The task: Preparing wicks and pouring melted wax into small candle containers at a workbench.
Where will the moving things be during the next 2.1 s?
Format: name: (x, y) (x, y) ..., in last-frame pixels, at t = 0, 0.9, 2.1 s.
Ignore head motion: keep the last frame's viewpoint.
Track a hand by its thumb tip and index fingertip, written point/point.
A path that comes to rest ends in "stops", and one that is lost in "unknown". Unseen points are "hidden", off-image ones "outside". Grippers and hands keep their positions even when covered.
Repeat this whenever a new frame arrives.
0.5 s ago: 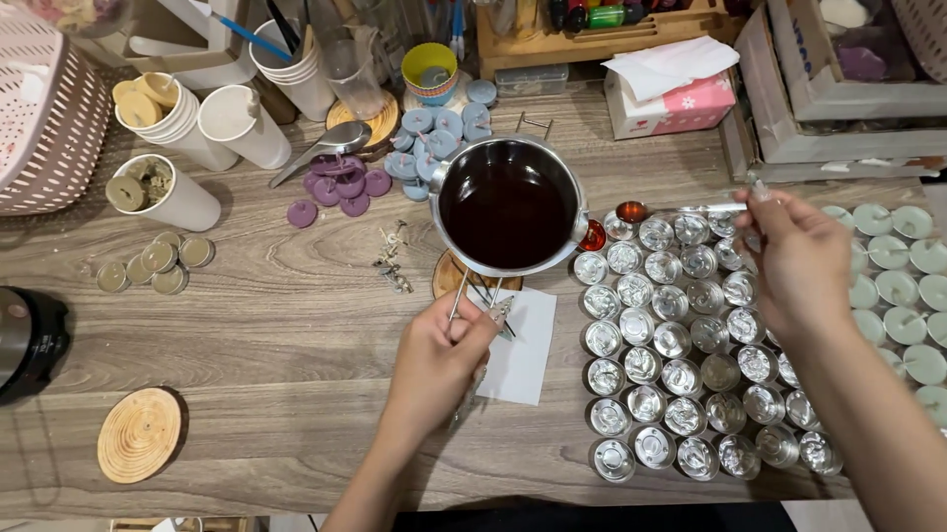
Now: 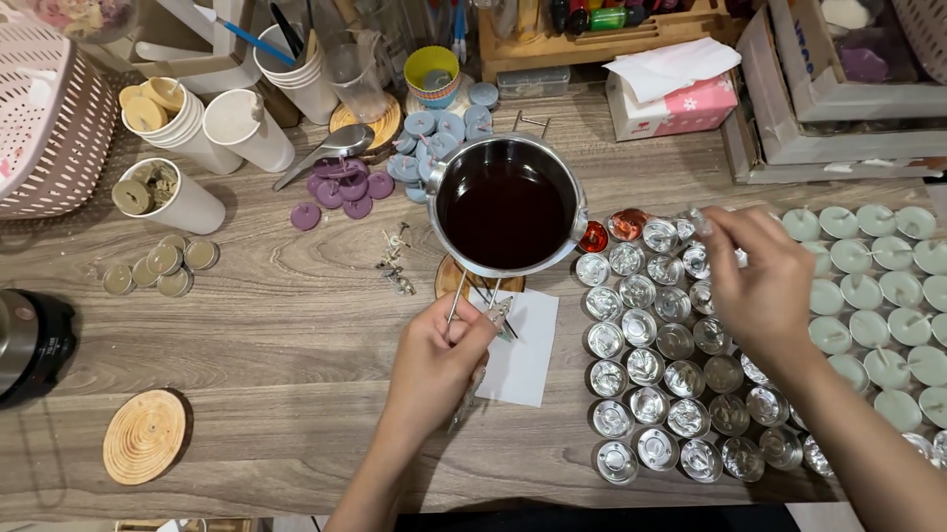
steel wax melting pot: (506, 205) (542, 203) (516, 193)
long-handled metal spoon: (681, 222) (641, 199) (690, 188)
left hand: (493, 319)/(484, 336) (519, 325)/(510, 339) (505, 308)/(496, 323)
right hand: (707, 223)/(707, 215) (723, 173)/(700, 174) (778, 171)/(758, 174)

